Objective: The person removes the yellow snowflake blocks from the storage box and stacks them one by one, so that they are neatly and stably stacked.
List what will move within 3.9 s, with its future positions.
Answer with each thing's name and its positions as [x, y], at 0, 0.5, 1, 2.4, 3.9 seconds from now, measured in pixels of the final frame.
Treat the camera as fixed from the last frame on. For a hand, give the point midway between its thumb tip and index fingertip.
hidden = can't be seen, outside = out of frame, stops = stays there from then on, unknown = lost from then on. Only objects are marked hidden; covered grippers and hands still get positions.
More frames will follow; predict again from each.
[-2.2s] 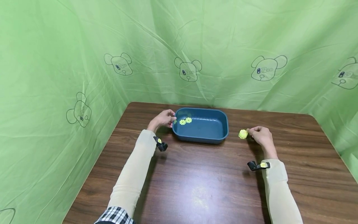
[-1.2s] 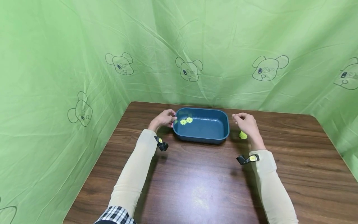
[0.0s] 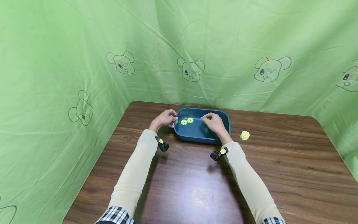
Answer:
yellow snowflake block: [190, 120] [190, 120] [190, 120] [196, 126] [230, 122]
right hand: [202, 119] [195, 119] [190, 120] [198, 126] [235, 123]

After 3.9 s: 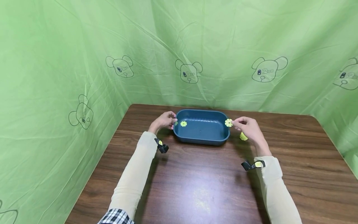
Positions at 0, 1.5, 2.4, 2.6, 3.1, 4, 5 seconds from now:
yellow snowflake block: [229, 123] [245, 134] stops
right hand: [233, 123] [252, 134] [237, 116] [228, 114] [208, 114] [190, 119] [184, 125]

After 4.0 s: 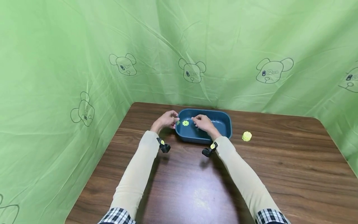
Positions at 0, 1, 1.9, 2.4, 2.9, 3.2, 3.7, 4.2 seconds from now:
yellow snowflake block: [186, 123] [185, 124] [190, 125] [196, 124] [207, 123] [214, 125] [227, 127] [243, 130]
right hand: [192, 119] [186, 125] [192, 125] [199, 124] [210, 123] [219, 125] [231, 128] [249, 130]

